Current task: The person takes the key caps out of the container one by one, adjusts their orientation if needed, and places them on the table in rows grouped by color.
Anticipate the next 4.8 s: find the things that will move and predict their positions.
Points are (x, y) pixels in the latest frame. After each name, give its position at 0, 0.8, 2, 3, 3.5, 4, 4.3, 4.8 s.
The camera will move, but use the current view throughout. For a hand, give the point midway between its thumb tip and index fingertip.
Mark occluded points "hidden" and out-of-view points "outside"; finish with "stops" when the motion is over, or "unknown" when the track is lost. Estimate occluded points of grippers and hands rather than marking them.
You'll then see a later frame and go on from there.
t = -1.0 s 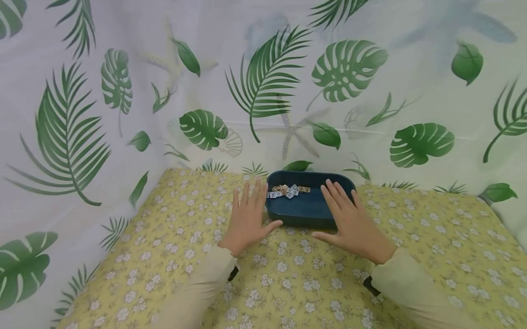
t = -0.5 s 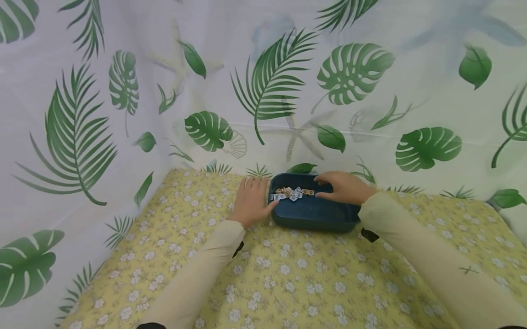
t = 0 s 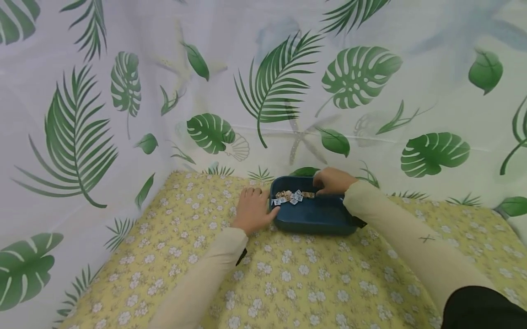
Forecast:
beige key cap: (312, 195) (313, 197) (315, 188) (325, 252) (327, 262) (325, 263) stops
right hand: (319, 189) (317, 196) (316, 188) (325, 249) (328, 256) (326, 260) stops

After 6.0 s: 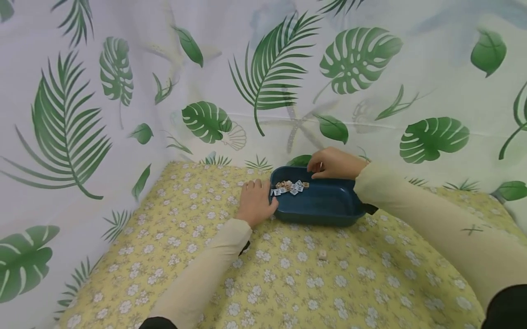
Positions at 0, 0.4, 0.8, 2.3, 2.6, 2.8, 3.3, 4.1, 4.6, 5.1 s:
beige key cap: (306, 185) (306, 185) hidden (317, 176) (323, 188) (328, 197) (338, 225) (349, 241) (353, 245) (348, 249)
right hand: (314, 177) (310, 184) (311, 186) (318, 179) (325, 189) (330, 198) (338, 223) (347, 237) (349, 240) (347, 245)

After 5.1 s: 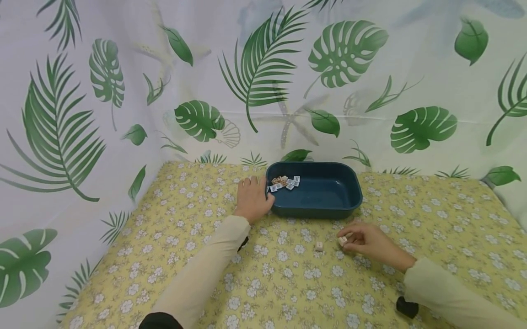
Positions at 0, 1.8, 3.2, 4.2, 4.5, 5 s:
beige key cap: (343, 240) (330, 246) stops
beige key cap: hidden hidden hidden (285, 181) (292, 177) (308, 181)
right hand: (342, 236) (336, 233) (290, 181) (291, 180) (295, 175) (309, 183)

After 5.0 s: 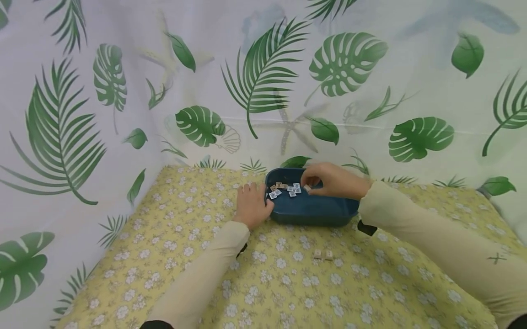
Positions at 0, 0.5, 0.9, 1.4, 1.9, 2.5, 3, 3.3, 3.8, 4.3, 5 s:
beige key cap: (307, 187) (329, 215) (344, 233) (348, 247) (341, 252) stops
right hand: (309, 190) (330, 214) (342, 230) (345, 243) (340, 248) (339, 249) (340, 249) (340, 250) (340, 249) (347, 230) (313, 179)

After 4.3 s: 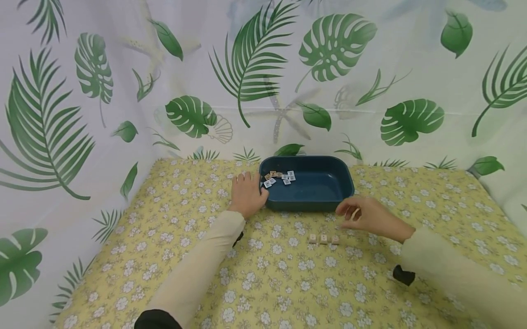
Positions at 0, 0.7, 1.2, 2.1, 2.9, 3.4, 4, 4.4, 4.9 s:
beige key cap: (279, 175) (279, 175) (279, 175) (279, 177) (283, 170) (295, 173) (320, 197) (333, 206) (345, 209)
right hand: (340, 216) (307, 167) (286, 165) (284, 179) (288, 170) (297, 175) (321, 196) (333, 203) (344, 208)

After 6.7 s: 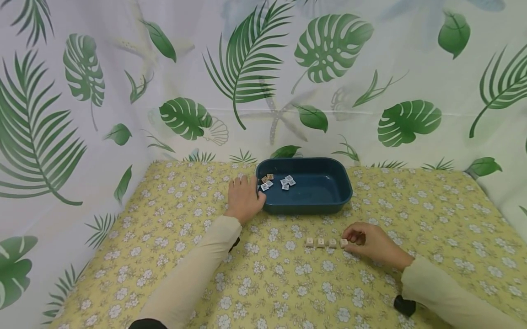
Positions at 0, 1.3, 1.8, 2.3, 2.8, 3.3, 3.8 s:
beige key cap: (270, 176) (270, 176) (270, 176) (271, 179) (279, 174) (291, 174) (301, 193)
right hand: (344, 237) (283, 168) (278, 178) (280, 179) (283, 174) (294, 175) (305, 192)

